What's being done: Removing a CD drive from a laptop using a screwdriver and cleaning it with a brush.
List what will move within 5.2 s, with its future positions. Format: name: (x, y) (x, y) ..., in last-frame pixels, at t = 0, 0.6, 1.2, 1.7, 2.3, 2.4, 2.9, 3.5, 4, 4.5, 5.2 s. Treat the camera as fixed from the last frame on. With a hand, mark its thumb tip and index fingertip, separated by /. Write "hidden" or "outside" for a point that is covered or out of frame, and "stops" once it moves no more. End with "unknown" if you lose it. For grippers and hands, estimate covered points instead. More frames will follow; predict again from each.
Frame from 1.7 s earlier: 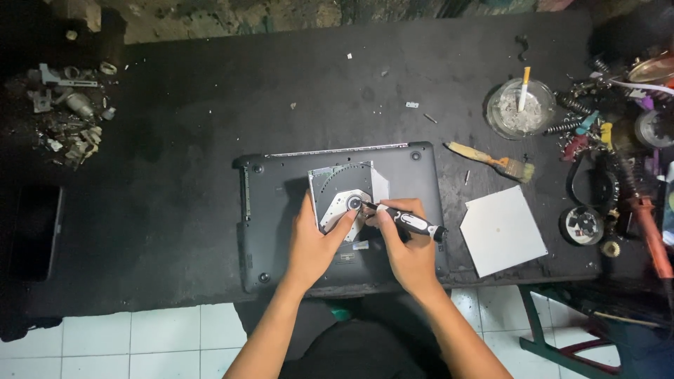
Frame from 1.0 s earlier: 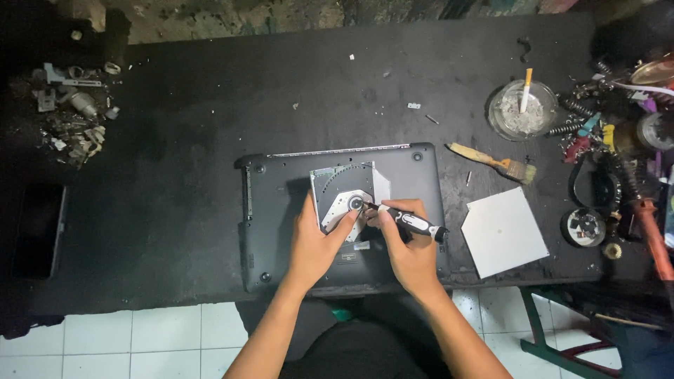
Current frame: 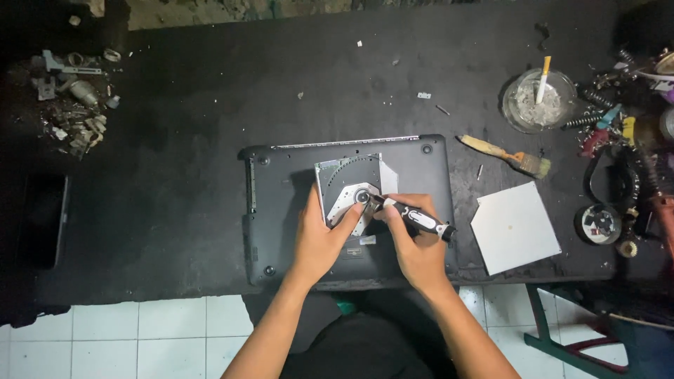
left hand: (361, 209)/(337, 175) (359, 202)/(329, 175) (370, 204)/(322, 177) (365, 207)/(326, 176) (373, 209)/(328, 176) (371, 208)/(328, 176) (367, 204)/(330, 178) (367, 203)/(330, 178) (364, 204)/(332, 179) (368, 205)/(328, 178) (343, 195)/(334, 180)
right hand: (389, 207)/(392, 197) (377, 213)/(378, 208) (383, 205)/(386, 194) (383, 204)/(385, 194) (392, 200)/(392, 193) (389, 204)/(390, 197) (384, 207)/(387, 195) (392, 203)/(392, 195) (387, 205)/(389, 196) (389, 205)/(391, 195) (390, 206)/(391, 202)

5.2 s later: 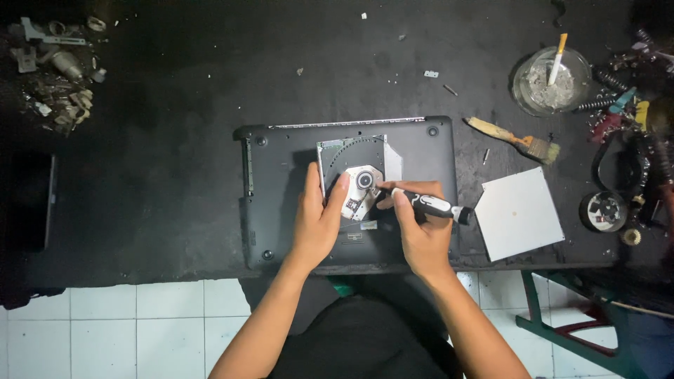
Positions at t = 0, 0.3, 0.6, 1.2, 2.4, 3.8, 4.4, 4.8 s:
slim laptop CD drive: (357, 177) (356, 176) (356, 176) (356, 176) (339, 163) (338, 178) (333, 186) (332, 190)
black and white screwdriver: (427, 203) (422, 202) (417, 202) (421, 199) (481, 206) (478, 203) stops
left hand: (345, 179)/(335, 163) (369, 193)/(338, 164) (372, 188)/(330, 163) (361, 183)/(335, 159) (352, 192)/(318, 148) (357, 219)/(319, 165) (346, 210)/(309, 168) (346, 211)/(313, 170)
right hand: (393, 191)/(394, 186) (390, 190)/(392, 180) (387, 191)/(390, 181) (390, 189)/(393, 185) (468, 190)/(461, 186) (457, 185)/(449, 181) stops

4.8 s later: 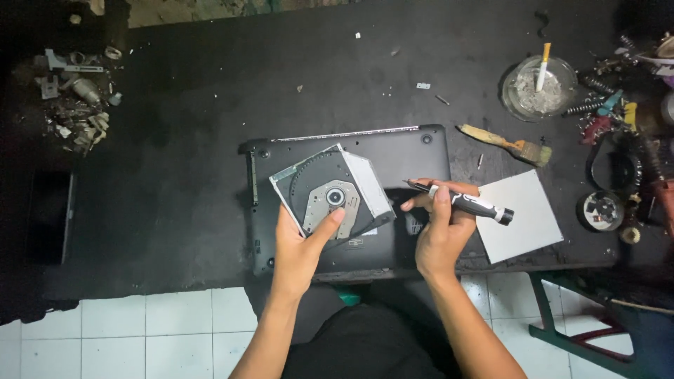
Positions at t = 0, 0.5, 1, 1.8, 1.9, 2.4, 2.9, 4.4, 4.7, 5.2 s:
slim laptop CD drive: (332, 196) (338, 196) (337, 199) (336, 204) (338, 206) (339, 209) (340, 208) (321, 189) (316, 193) (318, 198)
black and white screwdriver: (463, 202) (494, 173) (456, 191) stops
wooden-handled paintbrush: (507, 144) (507, 144) (500, 143) (512, 182) (452, 205) (374, 229) (337, 222) (378, 235) (350, 248) (337, 179)
left hand: (345, 214)/(313, 177) (345, 217)/(324, 176) (338, 215)/(327, 186) (338, 218)/(329, 188) (340, 219)/(322, 178) (270, 216)/(307, 184) (308, 216)/(315, 185) (266, 202)/(290, 173) (263, 204)/(298, 170) (301, 202)/(299, 172)
right hand: (447, 188)/(444, 186) (479, 185)/(499, 204) (498, 158)/(513, 149) (480, 175)/(500, 170) (425, 204)/(438, 191) (364, 223)/(368, 229) (330, 219)/(329, 214) (364, 224)/(367, 236) (338, 238)/(347, 243) (324, 171)/(331, 174)

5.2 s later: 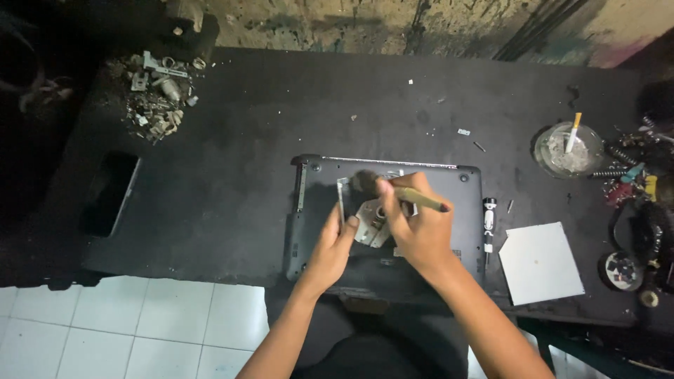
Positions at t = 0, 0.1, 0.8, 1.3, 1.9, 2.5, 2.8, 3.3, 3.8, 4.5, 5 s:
slim laptop CD drive: (372, 210) (369, 206) (372, 202) (378, 207) (382, 212) (381, 212) (381, 212) (381, 214) (381, 214) (387, 213) (388, 212)
black and white screwdriver: (489, 231) (489, 231) (489, 231) (489, 231) (489, 231) (489, 231) (491, 226) (512, 220) (510, 215) (454, 217) (448, 207)
wooden-handled paintbrush: (400, 193) (411, 188) (471, 233) (649, 217) (583, 221) (550, 197) stops
left hand: (361, 210)/(355, 185) (354, 210)/(347, 184) (346, 209)/(346, 184) (380, 223)/(362, 190) (384, 228)/(369, 194) (388, 229)/(367, 194) (389, 229)/(368, 194) (381, 228)/(368, 200) (382, 227)/(368, 197) (389, 224)/(351, 187) (392, 220)/(356, 186)
right hand: (385, 186)/(389, 190) (404, 181)/(407, 189) (412, 231)/(415, 247) (582, 224)/(588, 231) (532, 229)/(570, 195) (485, 226)/(502, 231) (488, 224)/(502, 228) (511, 217)/(525, 225) (525, 207)/(535, 175) (436, 221)/(501, 210) (432, 213)/(488, 189)

